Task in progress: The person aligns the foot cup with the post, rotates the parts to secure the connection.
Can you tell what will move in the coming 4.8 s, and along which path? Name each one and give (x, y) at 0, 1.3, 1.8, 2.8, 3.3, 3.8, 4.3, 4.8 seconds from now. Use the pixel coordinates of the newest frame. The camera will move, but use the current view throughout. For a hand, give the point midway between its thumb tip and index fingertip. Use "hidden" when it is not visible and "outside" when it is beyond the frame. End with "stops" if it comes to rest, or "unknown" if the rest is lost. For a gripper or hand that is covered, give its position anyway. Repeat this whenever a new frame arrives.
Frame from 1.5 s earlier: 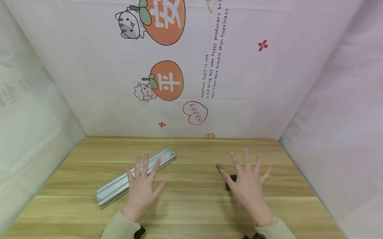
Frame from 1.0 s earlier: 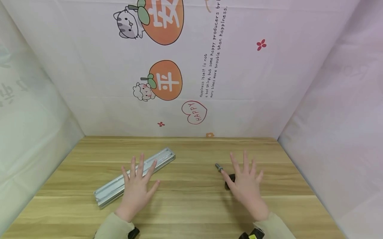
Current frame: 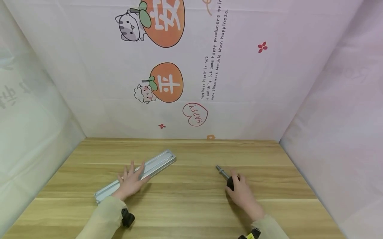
silver aluminum post: (136, 177) (138, 177) (169, 156) (209, 166) (205, 167) stops
black foot cup with threaded stem: (229, 179) (224, 187) (225, 190) (237, 183) (235, 182) (247, 152) (246, 118) (237, 106)
left hand: (150, 169) (149, 177) (166, 167) (210, 171) (206, 174) stops
right hand: (233, 179) (233, 185) (234, 187) (247, 181) (245, 178) (260, 145) (260, 102) (246, 89)

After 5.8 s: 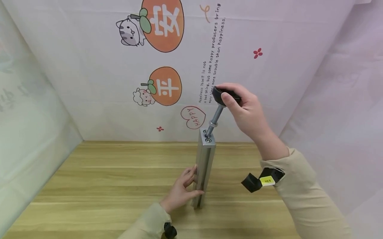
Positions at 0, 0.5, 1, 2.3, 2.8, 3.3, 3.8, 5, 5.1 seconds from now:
black foot cup with threaded stem: (223, 104) (216, 110) stops
right hand: (224, 92) (214, 100) (210, 99) (209, 103) (210, 100) (225, 91) (225, 96) (223, 101) (222, 102)

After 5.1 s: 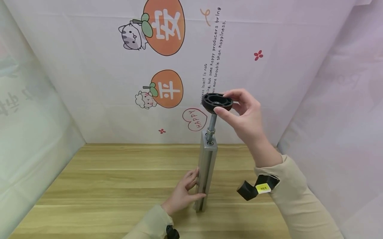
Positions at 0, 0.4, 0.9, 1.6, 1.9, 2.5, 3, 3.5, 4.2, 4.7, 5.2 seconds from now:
right hand: (223, 104) (223, 104) (221, 104) (231, 91) (229, 99) (228, 102) (222, 105) (219, 108) (229, 98) (229, 92) (225, 95)

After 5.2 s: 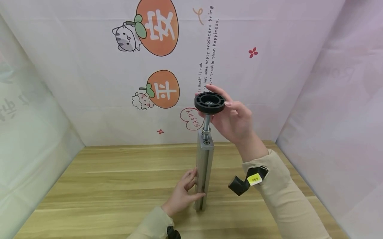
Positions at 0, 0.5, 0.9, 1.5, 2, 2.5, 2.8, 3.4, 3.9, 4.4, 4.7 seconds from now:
right hand: (218, 94) (220, 93) (219, 95) (218, 103) (214, 105) (222, 97) (222, 95) (221, 98) (220, 100) (219, 97) (217, 98)

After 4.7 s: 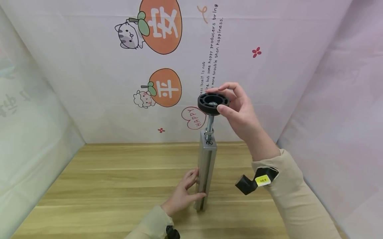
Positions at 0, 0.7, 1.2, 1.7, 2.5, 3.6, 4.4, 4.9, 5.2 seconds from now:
right hand: (222, 98) (218, 99) (217, 102) (220, 102) (224, 91) (221, 97) (221, 101) (219, 104) (215, 104)

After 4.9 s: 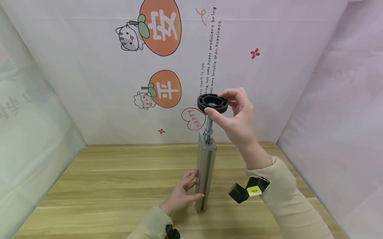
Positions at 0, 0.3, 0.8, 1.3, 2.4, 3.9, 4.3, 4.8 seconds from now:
right hand: (217, 104) (213, 104) (223, 99) (222, 93) (220, 98) (219, 101) (220, 98) (216, 98)

